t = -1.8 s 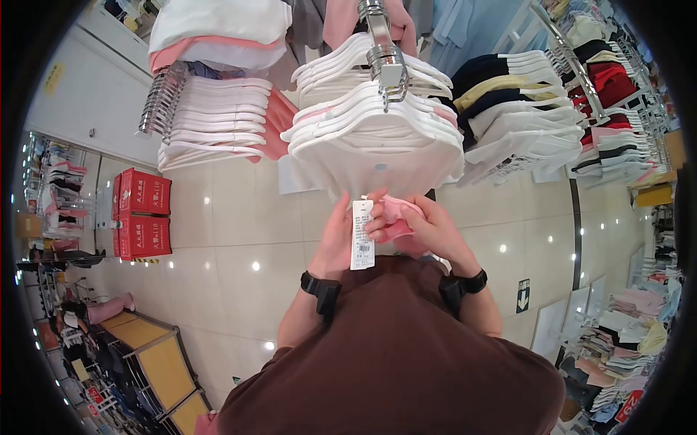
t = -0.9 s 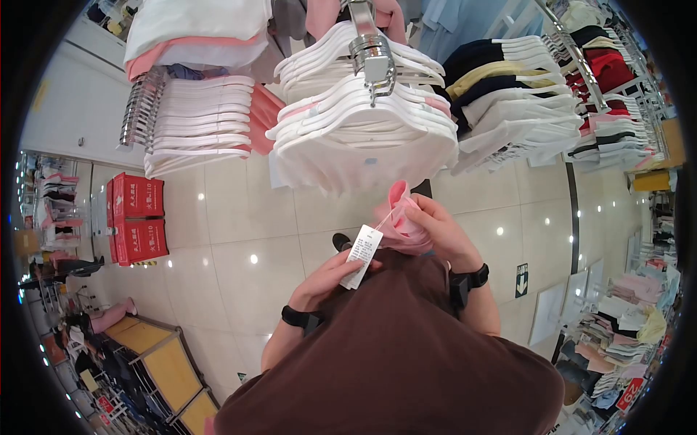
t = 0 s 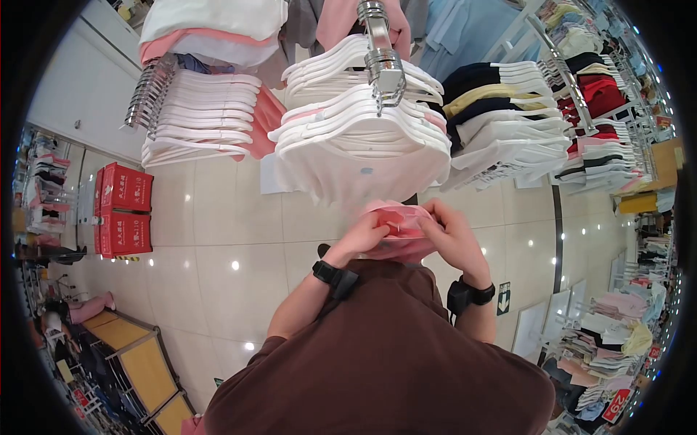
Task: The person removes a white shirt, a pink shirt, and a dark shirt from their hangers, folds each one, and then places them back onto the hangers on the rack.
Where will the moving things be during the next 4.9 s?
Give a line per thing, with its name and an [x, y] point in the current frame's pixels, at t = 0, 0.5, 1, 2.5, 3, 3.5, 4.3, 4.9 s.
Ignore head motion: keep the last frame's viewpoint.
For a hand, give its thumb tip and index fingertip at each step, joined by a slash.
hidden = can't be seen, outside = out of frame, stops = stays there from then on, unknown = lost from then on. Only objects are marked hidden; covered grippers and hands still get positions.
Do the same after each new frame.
pink shirt with small blue logo: [399, 231] [370, 221] [360, 229] [313, 235] [390, 203] [480, 227] [494, 218] [450, 213]
white hanger: hidden hidden hidden [439, 59] [520, 136] [472, 193] [504, 208] [464, 214]
left hand: [389, 226]/[398, 220] [358, 221]/[344, 205] [316, 229]/[314, 225] [295, 226]/[304, 228] [374, 208]/[381, 197] [440, 217]/[443, 195] [462, 198]/[473, 191] [425, 204]/[420, 208]
right hand: [419, 221]/[420, 223] [399, 232]/[393, 227] [406, 230]/[402, 225] [452, 69]/[465, 70] [566, 183]/[540, 175] [536, 182]/[513, 193] [529, 201]/[516, 212] [478, 218]/[475, 213]

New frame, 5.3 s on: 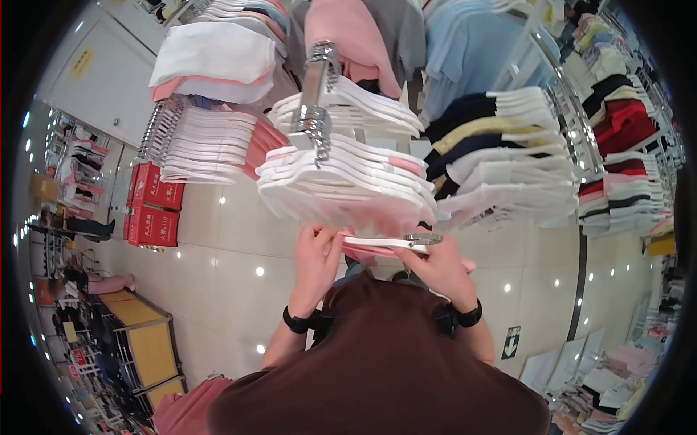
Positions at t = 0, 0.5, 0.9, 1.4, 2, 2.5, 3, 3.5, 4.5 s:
pink shirt with small blue logo: [366, 252] [341, 227] [350, 215] [345, 211] [348, 222] [351, 216] [376, 203] [378, 211] [382, 205]
white hanger: [390, 244] [323, 196] [312, 174] [313, 178] [321, 182] [317, 170] [327, 168] [336, 171] [339, 168]
pink shirt with dark graphic print: [348, 38] [348, 38] [348, 38] [348, 38] [348, 38] [348, 38] [348, 38] [352, 34] [336, 29]
left hand: [337, 235]/[337, 232] [276, 206]/[277, 197] [275, 187]/[271, 177] [278, 185]/[275, 176] [285, 184]/[273, 161] [316, 173]/[307, 114] [322, 170]/[307, 111] [323, 172]/[308, 118] [321, 175]/[306, 120]
right hand: [401, 250]/[402, 241] [318, 199]/[317, 179] [308, 171]/[309, 161] [303, 173]/[305, 164] [330, 197]/[338, 177] [305, 172]/[326, 130] [347, 140]/[350, 108] [382, 53]/[390, 52] [355, 34]/[359, 23]

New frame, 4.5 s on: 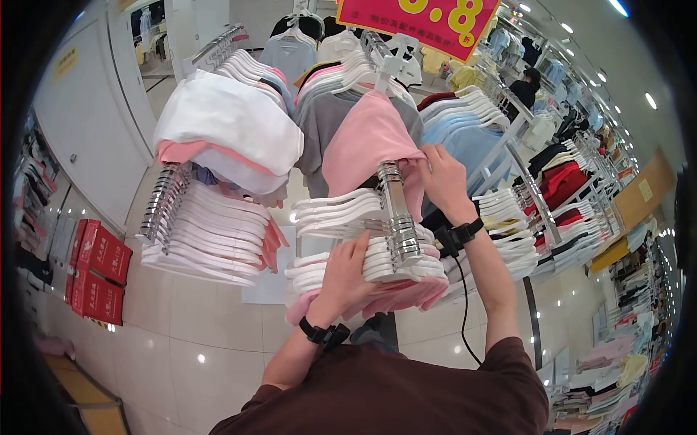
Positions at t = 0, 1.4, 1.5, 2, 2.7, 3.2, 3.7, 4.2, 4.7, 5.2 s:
pink shirt with small blue logo: [390, 299] [356, 301] stops
white hanger: [392, 275] [377, 275] stops
pink shirt with dark graphic print: [370, 136] [387, 134] [390, 135] [357, 140] [367, 302] [431, 364] [467, 361] [456, 370] [436, 369] [458, 370]
left hand: [377, 282]/[366, 232] [321, 107]/[327, 104] [310, 82]/[317, 80] [238, 175]/[282, 143] [344, 341]/[348, 321] [432, 388]/[442, 377] [440, 357]/[456, 361] [441, 365]/[446, 361] [440, 353]/[450, 351] [448, 388]/[448, 363]
right hand: [422, 159]/[424, 148] [433, 97]/[423, 107] [437, 104]/[426, 106] [528, 76]/[530, 46] [351, 383]/[338, 381] [438, 362]/[428, 369] [470, 381]/[468, 381] [453, 399]/[451, 391] [463, 381]/[464, 366] [484, 351]/[479, 349]

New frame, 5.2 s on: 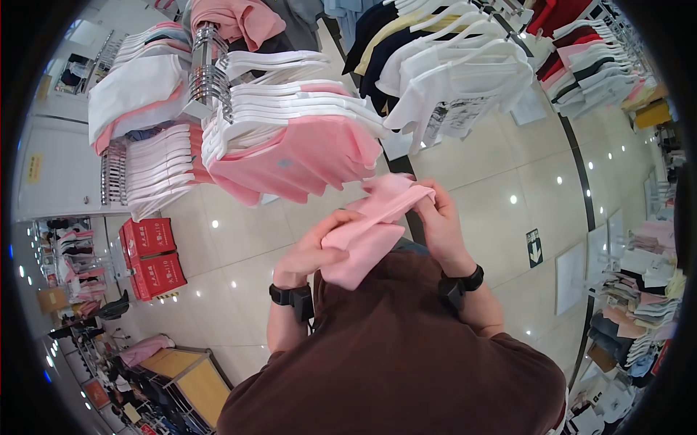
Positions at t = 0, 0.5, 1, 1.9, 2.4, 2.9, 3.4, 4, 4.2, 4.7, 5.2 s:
pink shirt with dark graphic print: [376, 226] [388, 212] [344, 228] [354, 220] [312, 208] [254, 190] [228, 190] [248, 188] [257, 189] [329, 209] [346, 205]
white hanger: hidden hidden hidden hidden hidden hidden hidden [287, 54] [370, 79] [316, 131] [361, 197]
left hand: [345, 255]/[357, 215] [369, 229]/[375, 216] [301, 227]/[317, 219] [321, 230]/[307, 236] [284, 216]/[277, 214] [247, 195]/[253, 196] [230, 188]/[238, 197] [239, 196]/[247, 201] [249, 204]/[255, 197] [310, 214]/[318, 188] [249, 211]/[283, 186]
right hand: [412, 195]/[403, 191] [385, 233]/[383, 197] [384, 243]/[382, 237] [361, 253]/[371, 246] [324, 232]/[336, 226] [266, 86]/[268, 75] [248, 67]/[245, 56] [317, 44]/[331, 32] [417, 74]/[425, 75] [441, 121]/[397, 137] [435, 174]/[422, 194]

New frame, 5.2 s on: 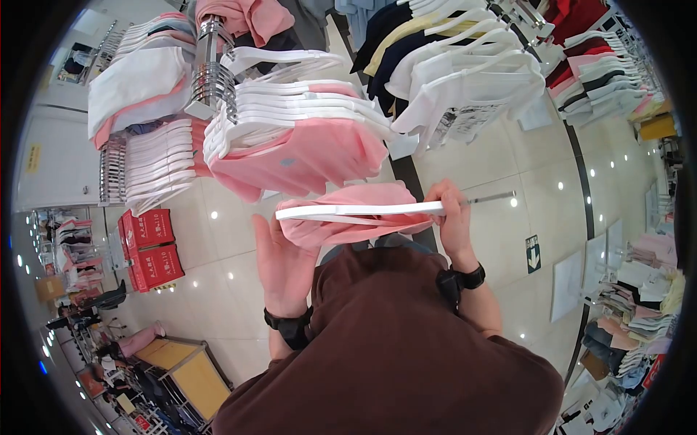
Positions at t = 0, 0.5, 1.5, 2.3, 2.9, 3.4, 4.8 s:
pink shirt with dark graphic print: [354, 217] [362, 210] [302, 201] [213, 175] [217, 162] [242, 161] [242, 154]
white hanger: [370, 210] [374, 211] [323, 203] [225, 150] [226, 144] [243, 145] [243, 139]
left hand: [254, 220]/[289, 196] [300, 206]/[307, 209] [298, 200]/[297, 193] [199, 178]/[192, 164] [205, 174]/[205, 166] [215, 178]/[213, 168] [231, 164]/[211, 138]
right hand: [445, 188]/[430, 206] [434, 195]/[432, 207] [336, 213]/[338, 196] [235, 147]/[236, 140] [227, 144]/[233, 138] [279, 128]/[283, 112] [245, 12]/outside

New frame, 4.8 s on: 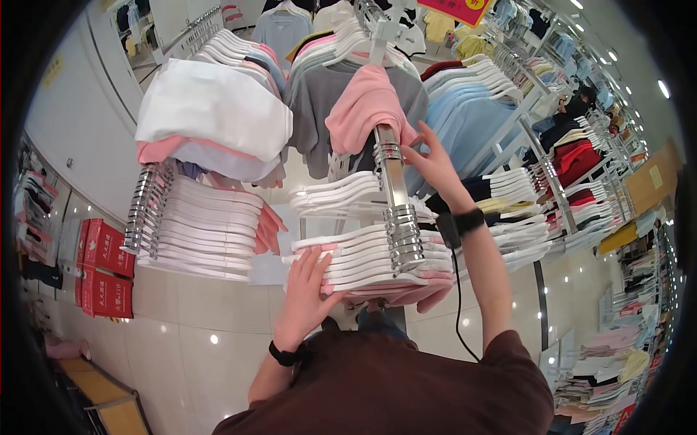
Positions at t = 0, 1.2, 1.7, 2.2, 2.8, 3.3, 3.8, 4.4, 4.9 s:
pink shirt with dark graphic print: [381, 296] [400, 307] stops
plain pink shirt: [368, 107] [294, 329] [334, 340] [388, 354] [447, 338] [425, 335] [394, 320] [320, 325] [337, 316]
white hanger: hidden hidden hidden hidden hidden hidden hidden [381, 194] [437, 201]
left hand: [342, 292]/[328, 256] [303, 312]/[300, 282] [304, 330]/[310, 305] [322, 340]/[348, 312] [428, 337]/[436, 323] [362, 339]/[370, 329] [331, 337]/[331, 331] [336, 318]/[350, 317] [320, 308]/[339, 302]
right hand: [411, 146]/[416, 132] [360, 357]/[345, 346] [368, 354]/[353, 324] [482, 306]/[457, 298] [503, 315]/[486, 320] [504, 304]/[496, 306] [487, 279]/[479, 281] [408, 210]/[415, 201] [472, 219]/[478, 220]

